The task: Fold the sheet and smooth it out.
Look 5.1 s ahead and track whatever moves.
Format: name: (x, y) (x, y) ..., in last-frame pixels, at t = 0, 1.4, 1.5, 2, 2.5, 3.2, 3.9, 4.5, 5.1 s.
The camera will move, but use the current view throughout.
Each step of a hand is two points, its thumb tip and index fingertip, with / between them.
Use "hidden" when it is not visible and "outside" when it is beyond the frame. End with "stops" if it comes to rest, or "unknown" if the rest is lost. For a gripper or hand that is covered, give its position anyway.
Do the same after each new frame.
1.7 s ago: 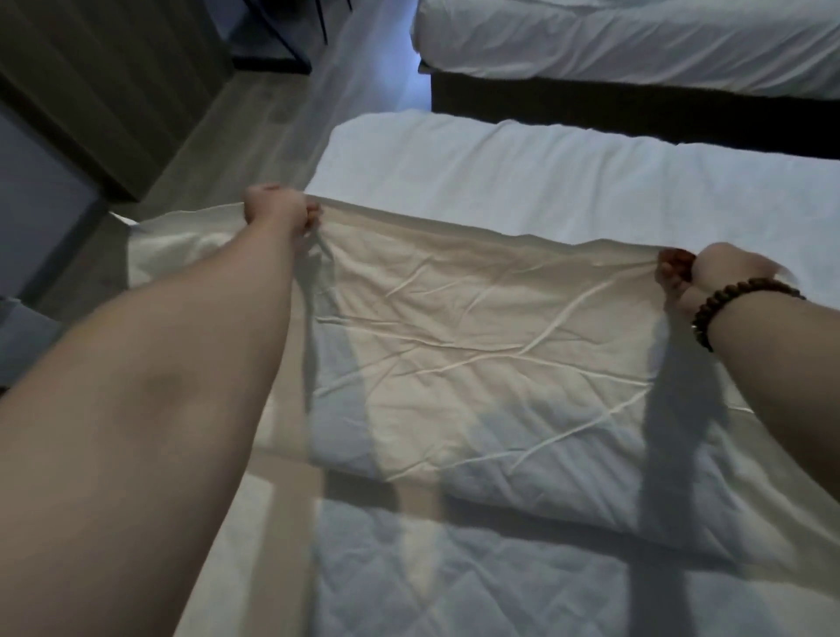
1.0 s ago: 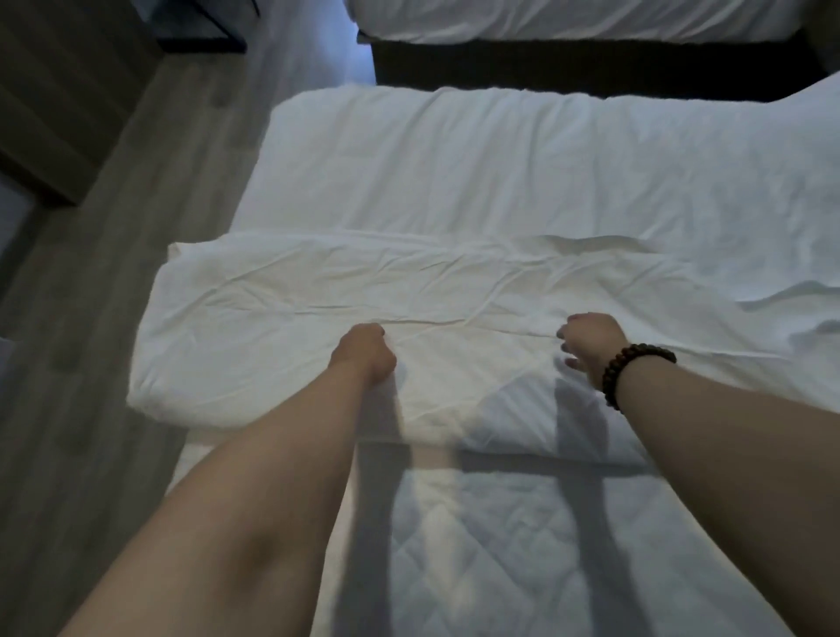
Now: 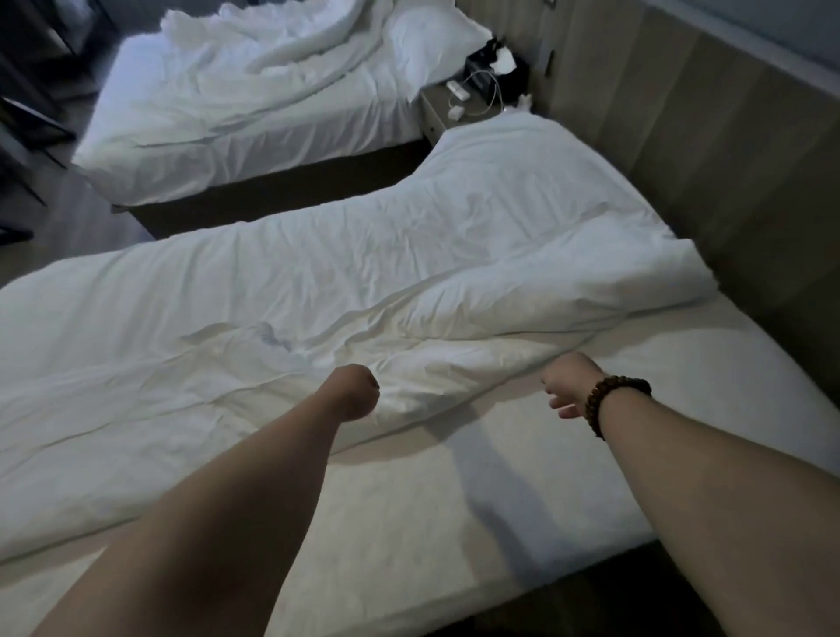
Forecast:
white duvet sheet: (367, 302) (456, 249) (458, 252) (492, 237) (504, 225) (533, 221) (571, 219) (576, 214) (571, 207)
left hand: (368, 387)/(369, 398) (418, 290)/(401, 284) (424, 300)/(408, 292) (420, 223)/(416, 230) (467, 219)/(452, 218) (560, 172)/(553, 160) (588, 168)/(574, 176) (571, 136)/(562, 145) (555, 156)/(544, 155)
right hand: (548, 380)/(542, 383) (551, 238)/(542, 232) (548, 242)/(544, 236) (565, 175)/(568, 172) (558, 182)/(556, 165) (629, 194)/(644, 187) (664, 252)/(684, 264) (705, 264)/(698, 267) (674, 199)/(673, 216)

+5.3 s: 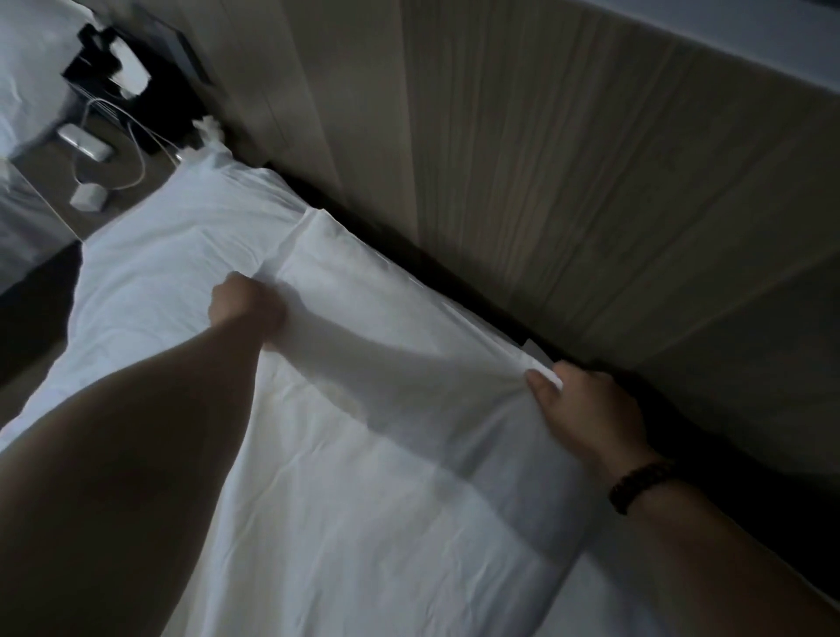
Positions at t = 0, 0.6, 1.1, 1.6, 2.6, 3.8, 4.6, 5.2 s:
white duvet sheet: (335, 414) (130, 566) (130, 566) (130, 566) outside outside outside outside
left hand: (263, 287)/(241, 294) (181, 475)/(160, 467) outside unknown
right hand: (529, 370)/(556, 396) (349, 445)/(324, 415) outside unknown

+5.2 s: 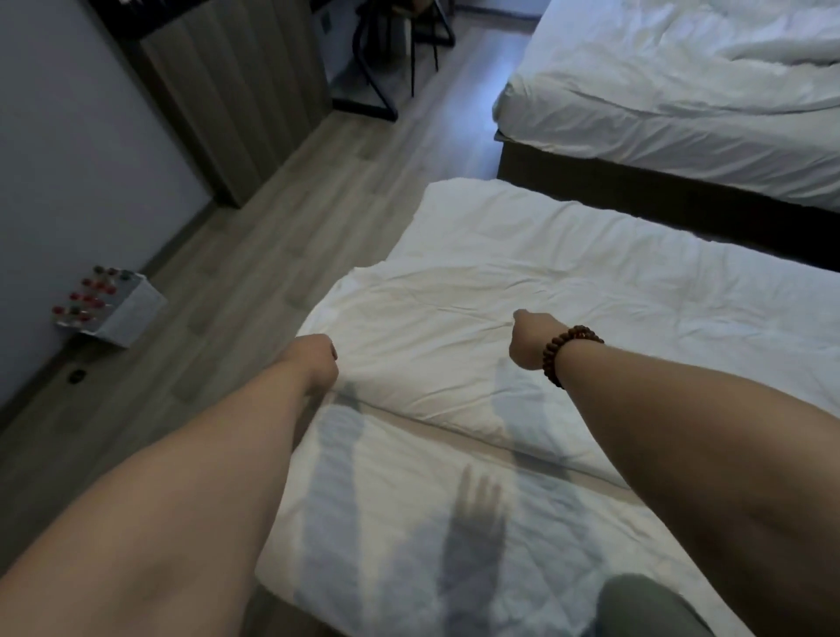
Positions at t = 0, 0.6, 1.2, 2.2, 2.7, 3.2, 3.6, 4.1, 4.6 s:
white duvet sheet: (577, 315) (577, 315) (577, 315) (577, 315) (577, 315) (548, 348) (510, 314) (477, 278) (443, 250)
left hand: (323, 365)/(333, 354) (292, 309)/(296, 307) (283, 242)/(293, 246) (344, 227)/(356, 233) (397, 244)/(400, 239) (391, 275)/(404, 272) (388, 242)/(382, 242) (403, 208)/(399, 211) (396, 229)/(411, 226)
right hand: (523, 339)/(521, 324) (454, 289)/(455, 296) (382, 260)/(390, 261) (336, 313)/(326, 309) (337, 301)/(334, 304) (339, 302)/(338, 315) (316, 278)/(322, 277) (323, 253)/(329, 249) (312, 278)/(318, 281)

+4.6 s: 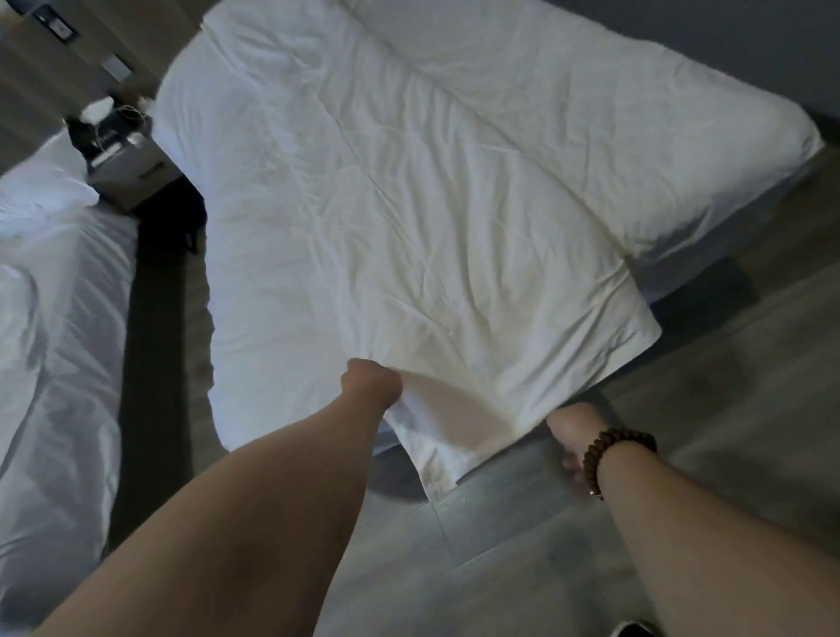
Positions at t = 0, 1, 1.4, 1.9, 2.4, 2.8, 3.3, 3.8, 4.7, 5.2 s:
white duvet sheet: (374, 223) (408, 189) (404, 194) (376, 238) (394, 293) (389, 305) (378, 275) stops
left hand: (380, 375)/(359, 373) (586, 211)/(583, 214) (588, 209)/(587, 206) (590, 238)/(572, 242) (537, 392)/(552, 377) (543, 391)/(538, 387) (555, 365)/(551, 388) (532, 184)/(508, 168) (504, 142)/(471, 143) (498, 156)/(466, 165)
right hand: (565, 419)/(556, 424) (604, 256)/(610, 280) (671, 264)/(654, 324) (672, 279)/(659, 328) (696, 336)/(677, 357) (716, 328)/(714, 365) (686, 304)/(686, 308) (540, 224)/(550, 200) (493, 113)/(474, 114) (468, 147)/(444, 150)

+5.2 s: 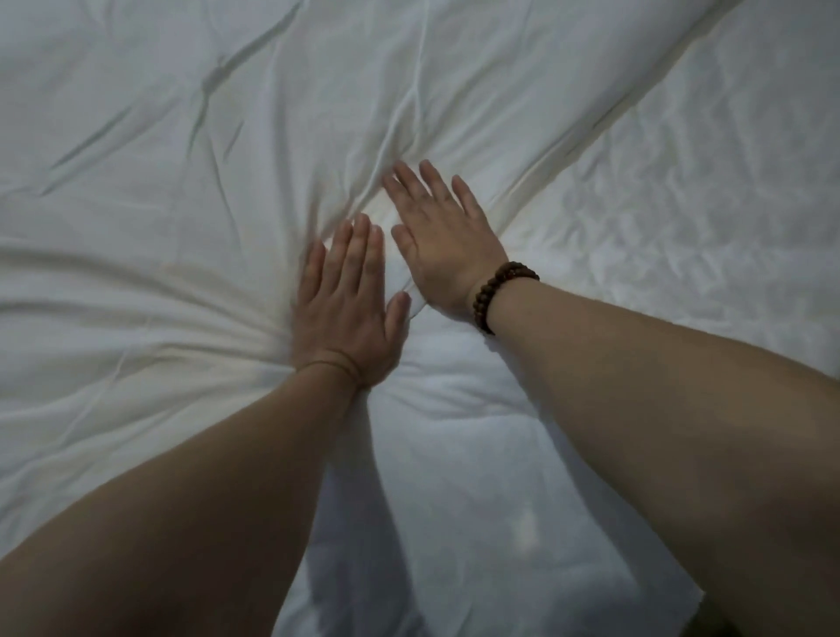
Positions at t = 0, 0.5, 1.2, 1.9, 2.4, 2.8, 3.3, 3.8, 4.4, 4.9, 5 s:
left hand: (398, 294)/(367, 232) (365, 242)/(313, 216) (402, 176)/(352, 160) (478, 134)/(430, 108) (615, 37)/(577, 11) outside outside outside outside outside outside
right hand: (403, 226)/(395, 176) (409, 229)/(401, 177) (533, 113)/(527, 71) (626, 10)/outside outside outside outside outside outside outside outside

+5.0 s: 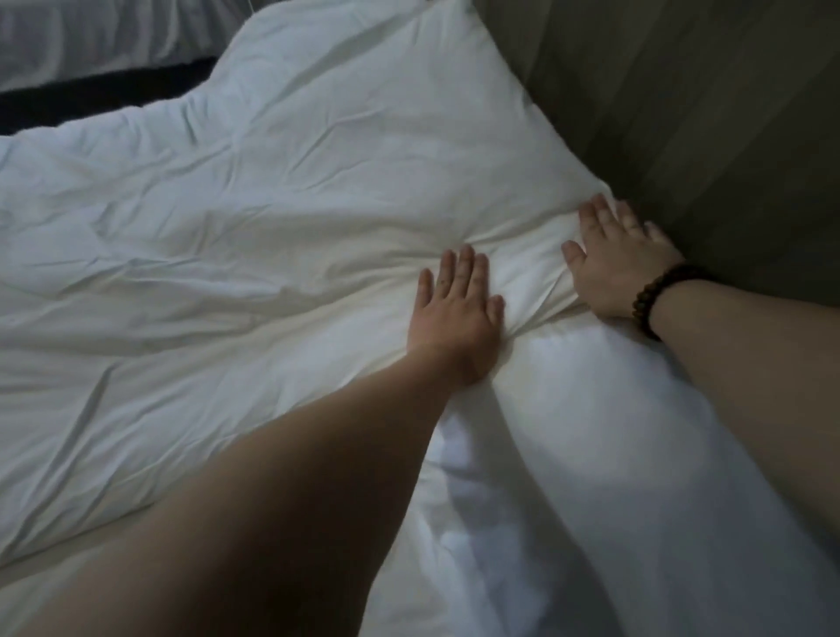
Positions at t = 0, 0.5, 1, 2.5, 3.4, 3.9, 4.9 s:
left hand: (493, 294)/(476, 253) (509, 266)/(476, 232) (372, 335)/(340, 300) (59, 481)/(38, 436) outside outside outside
right hand: (569, 237)/(589, 203) (525, 258)/(533, 220) (518, 261)/(526, 224) (122, 438)/(142, 386) outside outside outside

